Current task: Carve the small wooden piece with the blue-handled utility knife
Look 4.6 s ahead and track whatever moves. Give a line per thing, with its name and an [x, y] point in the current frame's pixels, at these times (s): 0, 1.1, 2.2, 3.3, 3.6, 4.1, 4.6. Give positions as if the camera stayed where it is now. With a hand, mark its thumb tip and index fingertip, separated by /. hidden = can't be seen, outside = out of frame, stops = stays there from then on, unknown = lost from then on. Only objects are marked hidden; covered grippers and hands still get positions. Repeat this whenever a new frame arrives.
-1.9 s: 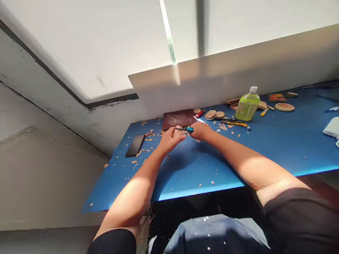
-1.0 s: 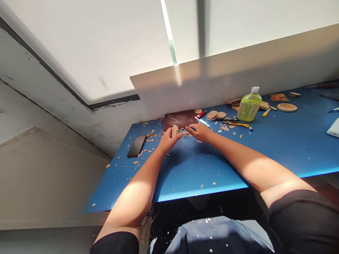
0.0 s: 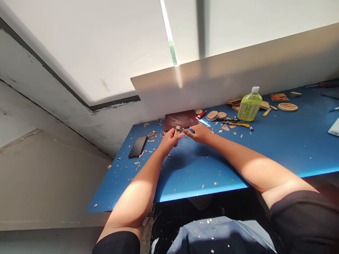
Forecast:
blue-handled utility knife: [189, 130] [195, 124] [196, 124] [194, 129] [194, 130] [195, 129] [201, 119]
left hand: [183, 134]/[181, 134] [186, 137]/[180, 136] [185, 135]/[181, 136] [187, 139]/[184, 138] stops
right hand: [183, 132]/[191, 137] [190, 126]/[200, 128] [191, 126]/[202, 128] [189, 133]/[196, 131] [189, 134]/[196, 131] [189, 132]/[197, 130] [196, 120]/[204, 122]

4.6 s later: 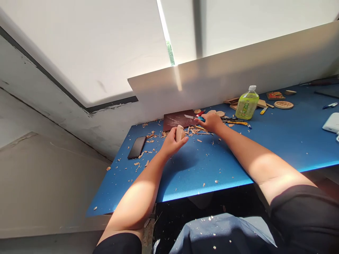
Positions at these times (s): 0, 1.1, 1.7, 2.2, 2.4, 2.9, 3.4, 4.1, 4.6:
blue-handled utility knife: [200, 119] [193, 124] [191, 129] [197, 122] [190, 129] [199, 120] [191, 125] [199, 118] [196, 122]
left hand: [188, 138]/[182, 131] [186, 136]/[176, 131] [186, 138]/[178, 132] [185, 136]/[175, 130] [186, 136]/[177, 131] [185, 135]/[176, 129] [187, 136]/[179, 134] [187, 135]/[181, 131] [182, 135]/[186, 129]
right hand: [195, 120]/[202, 122] [188, 126]/[198, 127] [185, 132]/[195, 133] [191, 123]/[201, 125] [184, 131]/[194, 133] [192, 121]/[203, 124] [188, 126]/[198, 128] [194, 120]/[204, 123] [190, 125]/[197, 126]

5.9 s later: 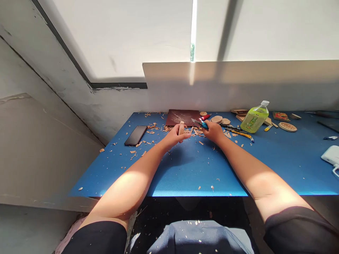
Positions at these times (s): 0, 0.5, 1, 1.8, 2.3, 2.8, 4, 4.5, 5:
blue-handled utility knife: [203, 125] [196, 131] [196, 130] [197, 129] [197, 127] [197, 124] [194, 129] [194, 125] [195, 129]
left hand: [191, 133]/[187, 128] [192, 139]/[186, 133] [192, 138]/[186, 132] [192, 136]/[184, 129] [192, 136]/[183, 131] [191, 132]/[182, 128] [186, 128]/[180, 132] [189, 132]/[180, 129] [191, 136]/[183, 131]
right hand: [202, 128]/[203, 125] [195, 131]/[198, 132] [196, 128]/[197, 130] [195, 128]/[198, 130] [197, 127]/[199, 127] [192, 127]/[197, 128] [190, 132]/[196, 134] [191, 128]/[199, 130] [191, 132]/[198, 134]

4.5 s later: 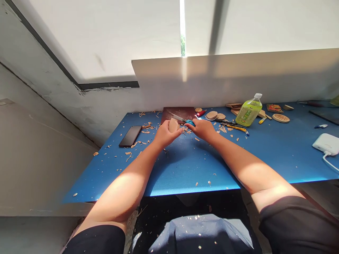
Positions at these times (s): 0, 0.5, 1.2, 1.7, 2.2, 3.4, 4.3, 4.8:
blue-handled utility knife: [189, 122] [190, 126] [199, 117] [192, 126] [189, 127] [198, 120] [193, 125] [191, 126]
left hand: [183, 130]/[174, 127] [185, 134]/[178, 129] [183, 131]/[176, 123] [186, 134]/[181, 127] [185, 134]/[180, 126] [184, 131]/[177, 126] [186, 131]/[181, 129] [186, 132]/[180, 130]
right hand: [185, 125]/[194, 126] [185, 129]/[194, 131] [195, 118]/[201, 122] [185, 129]/[194, 129] [185, 131]/[190, 133] [194, 122]/[202, 124] [189, 127]/[197, 129] [187, 129]/[192, 133]

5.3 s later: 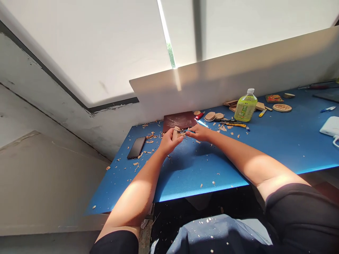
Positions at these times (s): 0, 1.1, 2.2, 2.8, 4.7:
blue-handled utility knife: [188, 130] [192, 125] [194, 125] [191, 129] [188, 134]
right hand: [185, 134]/[192, 139] [189, 127]/[197, 130] [190, 129]/[195, 130] [189, 132]/[193, 135] [189, 137]/[189, 138]

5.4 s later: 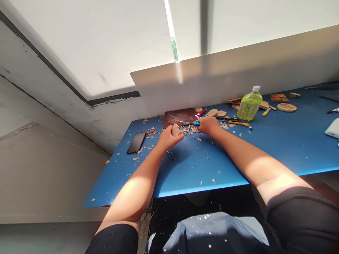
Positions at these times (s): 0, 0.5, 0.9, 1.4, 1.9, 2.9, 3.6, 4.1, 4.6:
blue-handled utility knife: [195, 123] [196, 126] [196, 126] [197, 125] [197, 125] [195, 125] [192, 131] [194, 127] [191, 132]
small oval wooden piece: [175, 131] [172, 130] [168, 130] [169, 130] [160, 127] [170, 130] [180, 133] stops
right hand: [197, 126]/[199, 125] [197, 128]/[199, 128] [196, 128]/[198, 127] [193, 125]/[196, 126] [191, 125]/[194, 126] [192, 124]/[193, 124] [190, 132]/[191, 132] [193, 126]/[196, 127] [191, 133]/[190, 133]

